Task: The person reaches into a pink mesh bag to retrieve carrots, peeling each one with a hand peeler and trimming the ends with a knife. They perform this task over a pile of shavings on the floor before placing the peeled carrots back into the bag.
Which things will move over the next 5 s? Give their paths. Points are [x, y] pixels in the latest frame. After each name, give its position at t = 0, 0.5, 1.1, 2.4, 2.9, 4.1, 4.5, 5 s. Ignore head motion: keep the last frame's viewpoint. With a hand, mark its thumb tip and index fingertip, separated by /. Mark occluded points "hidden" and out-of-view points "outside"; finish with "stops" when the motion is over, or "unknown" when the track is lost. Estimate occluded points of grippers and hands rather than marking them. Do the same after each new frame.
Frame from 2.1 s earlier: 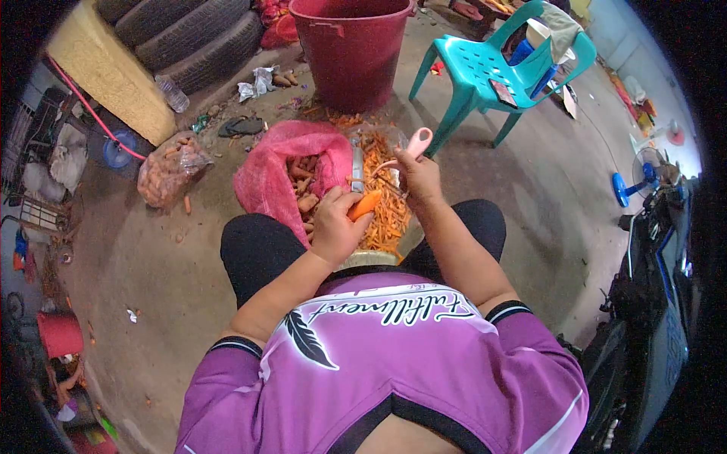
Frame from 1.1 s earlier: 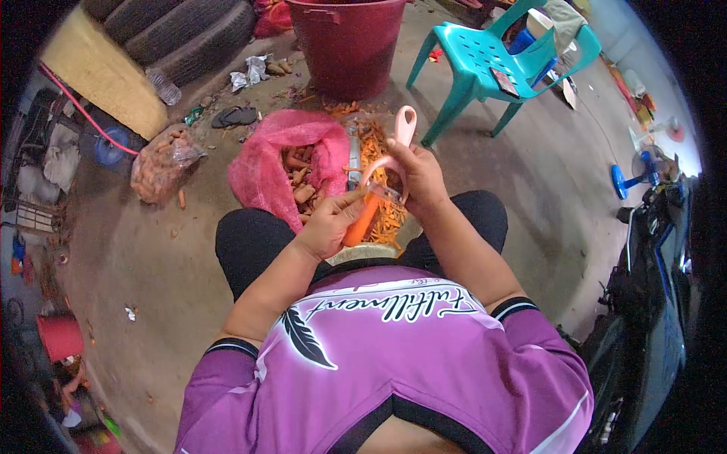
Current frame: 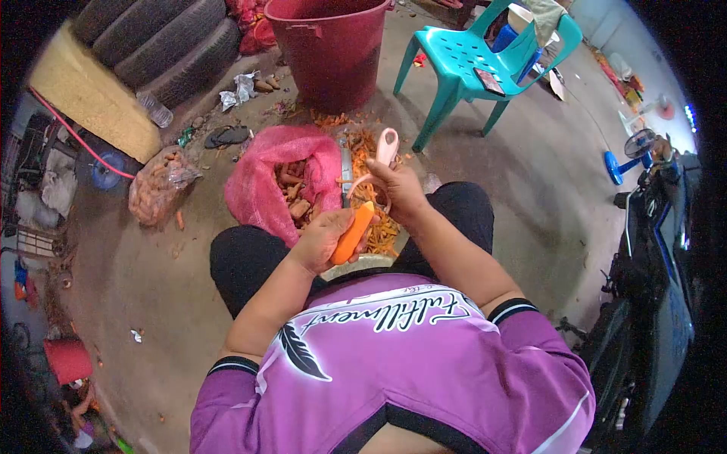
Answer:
slender orange carrot: [352, 234] [327, 194] [299, 164] [324, 191] [327, 200] [326, 192] [316, 186] hidden
large black-handled knife: [346, 173] [346, 173] [344, 174] [314, 158] [309, 171] [313, 164] [345, 168] [356, 173]
left hand: [348, 209]/[372, 219] [320, 176]/[329, 180] [286, 169]/[293, 168] [335, 196]/[333, 181] [336, 208]/[337, 192] [333, 197]/[330, 195] [330, 177]/[328, 179] [284, 37]/[293, 42]
right hand: [374, 161]/[377, 169] [374, 179]/[377, 187] [334, 203]/[348, 201] [330, 204]/[341, 175] [327, 209]/[346, 183] [325, 188]/[349, 178] [348, 176]/[357, 196] [361, 176]/[364, 196]

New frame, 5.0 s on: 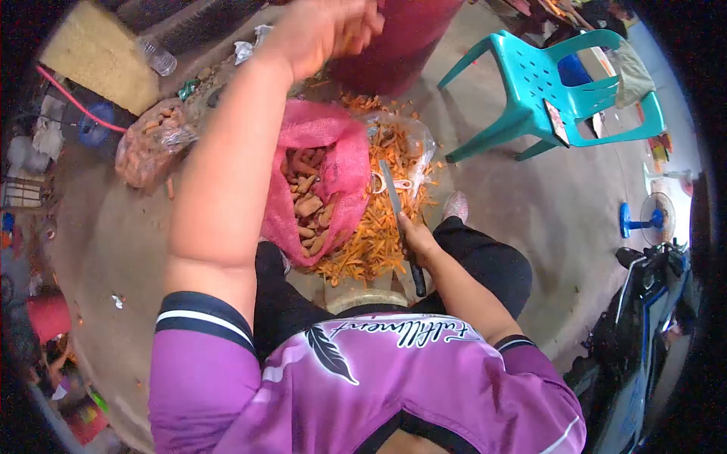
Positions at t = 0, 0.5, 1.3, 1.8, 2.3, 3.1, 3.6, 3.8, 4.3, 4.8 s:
short thick carrot: hidden hidden [312, 199] [338, 214] [360, 247] [371, 282] [368, 285] [366, 279] [378, 282] [377, 281]
pink hand peeler: [398, 184] [398, 184] [401, 170] [397, 178] [381, 221] [417, 212] [406, 236] [425, 216] [431, 210] [412, 202]
large black-handled knife: [399, 216] [380, 194] [363, 180] stops
left hand: [358, 8]/[371, 22] [318, 206]/[315, 197] [317, 198]/[309, 194] [326, 192]/[345, 190] [343, 216]/[372, 222] [354, 253]/[383, 257] [354, 252]/[381, 254] [344, 250]/[380, 262] [358, 253]/[388, 260] [352, 249]/[384, 252]
right hand: [401, 214]/[398, 236] [378, 198]/[381, 201] [391, 174]/[389, 179] [392, 160]/[387, 171] [369, 209]/[373, 213] [410, 195]/[412, 210] [398, 216]/[400, 225] [418, 196]/[416, 206] [418, 193]/[419, 200] [407, 187]/[409, 198]

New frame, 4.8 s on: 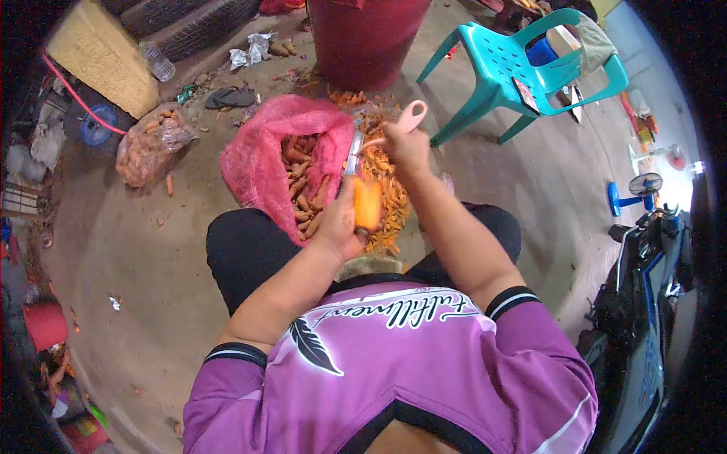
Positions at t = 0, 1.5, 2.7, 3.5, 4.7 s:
short thick carrot: [367, 205] [354, 205] [384, 226] [371, 208] [380, 219]
pink hand peeler: [391, 134] [376, 161] [416, 152] [406, 177] [416, 156]
left hand: [342, 175]/[371, 180] [329, 172]/[364, 179] [369, 189]/[395, 198] [357, 183]/[381, 186] [364, 186]/[388, 195]
right hand: [386, 127]/[389, 137] [372, 148]/[377, 157] [413, 137]/[413, 148] [399, 165]/[398, 174] [410, 145]/[411, 154]

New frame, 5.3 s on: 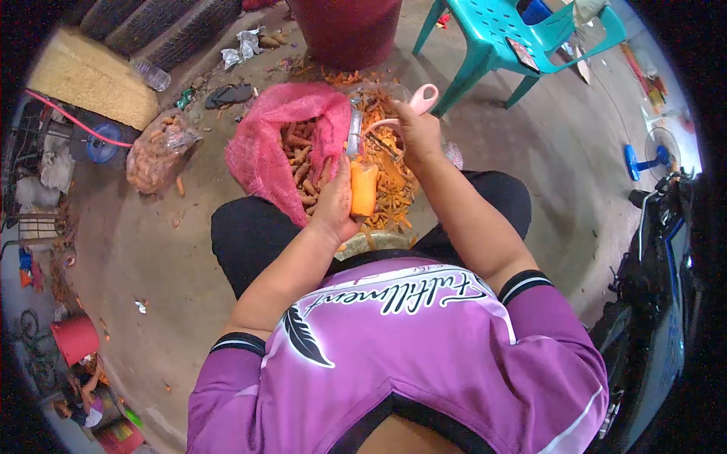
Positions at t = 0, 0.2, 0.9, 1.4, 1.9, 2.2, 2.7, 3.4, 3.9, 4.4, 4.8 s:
short thick carrot: [362, 190] [363, 190] [363, 208] [362, 216] [366, 213] [370, 198] [368, 184] [369, 192] [302, 152] [301, 150] [308, 141]
pink hand peeler: [403, 117] [389, 139] [378, 148] [374, 155] [371, 153] [400, 116] [405, 130] [408, 122] [383, 135] [387, 129] [387, 129]
left hand: [347, 162]/[370, 164] [381, 188]/[380, 171] [378, 212]/[388, 171] [380, 225]/[391, 194] [382, 222]/[388, 181] [386, 225]/[388, 192] [380, 204]/[376, 168] [374, 208]/[368, 174] [315, 151]/[311, 143] [311, 152]/[310, 143] [320, 149]/[315, 134]
right hand: [394, 103]/[397, 114] [387, 116]/[392, 123] [362, 139]/[373, 145] [358, 155]/[371, 156] [357, 153]/[365, 159] [382, 104]/[387, 116] [395, 111]/[396, 121] [397, 110]/[398, 115] [370, 131]/[372, 138] [342, 158]/[354, 150] [357, 142]/[355, 144]

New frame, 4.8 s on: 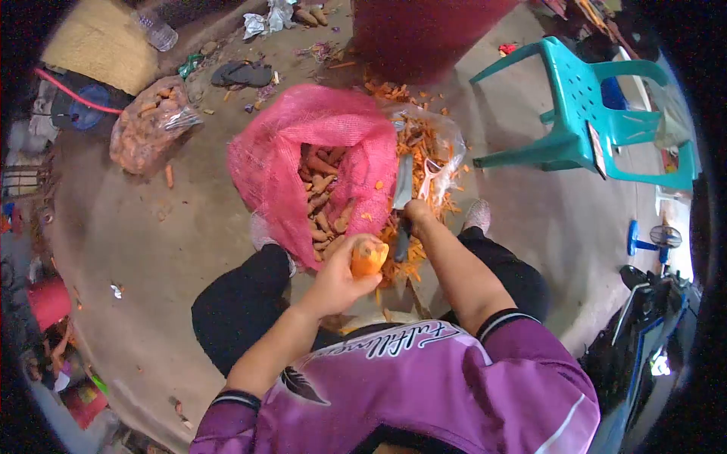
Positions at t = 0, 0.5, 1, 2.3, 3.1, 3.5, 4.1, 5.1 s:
short thick carrot: [368, 258] [412, 342] [404, 363] [407, 335] [401, 343] [398, 324] [399, 319] [384, 308]
large black-handled knife: [402, 201] [420, 322] [379, 352] [406, 310] [385, 336] [396, 303] [383, 319] [462, 324]
left hand: [383, 279]/[377, 247] [419, 368]/[421, 336] [404, 390]/[422, 352] [419, 365]/[432, 322] [408, 347]/[419, 332] [415, 354]/[424, 315] [413, 347]/[421, 313] [402, 332]/[406, 300]
right hand: [400, 205]/[397, 206] [420, 372]/[432, 299] [409, 384]/[428, 334] [415, 367]/[440, 297] [402, 352]/[416, 309] [406, 358]/[437, 291] [403, 353]/[443, 301] [478, 345]/[508, 323]

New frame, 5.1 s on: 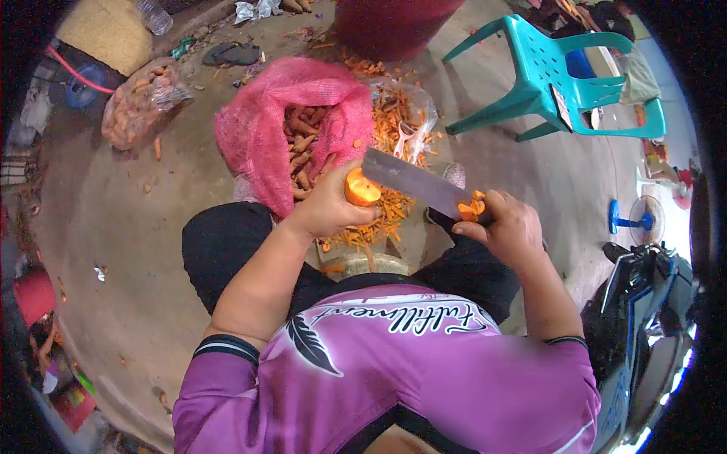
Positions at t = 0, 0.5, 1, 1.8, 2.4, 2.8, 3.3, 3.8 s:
short thick carrot: [361, 187] [362, 185] [359, 176] [376, 198] [371, 200] [358, 186] [360, 189] [376, 181]
large black-handled knife: [437, 195] [442, 206] [419, 214] [380, 134] [357, 164] [390, 148] [362, 146] [387, 144]
left hand: [380, 214]/[381, 179] [376, 206]/[371, 183] [368, 187]/[352, 167] [389, 232]/[404, 186] [385, 225]/[397, 186] [356, 156]/[367, 161] [355, 163]/[369, 166] [386, 197]/[382, 168]
right hand: [459, 229]/[485, 208] [466, 245]/[494, 226] [436, 250]/[448, 257] [385, 222]/[417, 171] [375, 211]/[391, 185] [381, 210]/[407, 176] [358, 214]/[400, 175] [385, 185]/[390, 177]

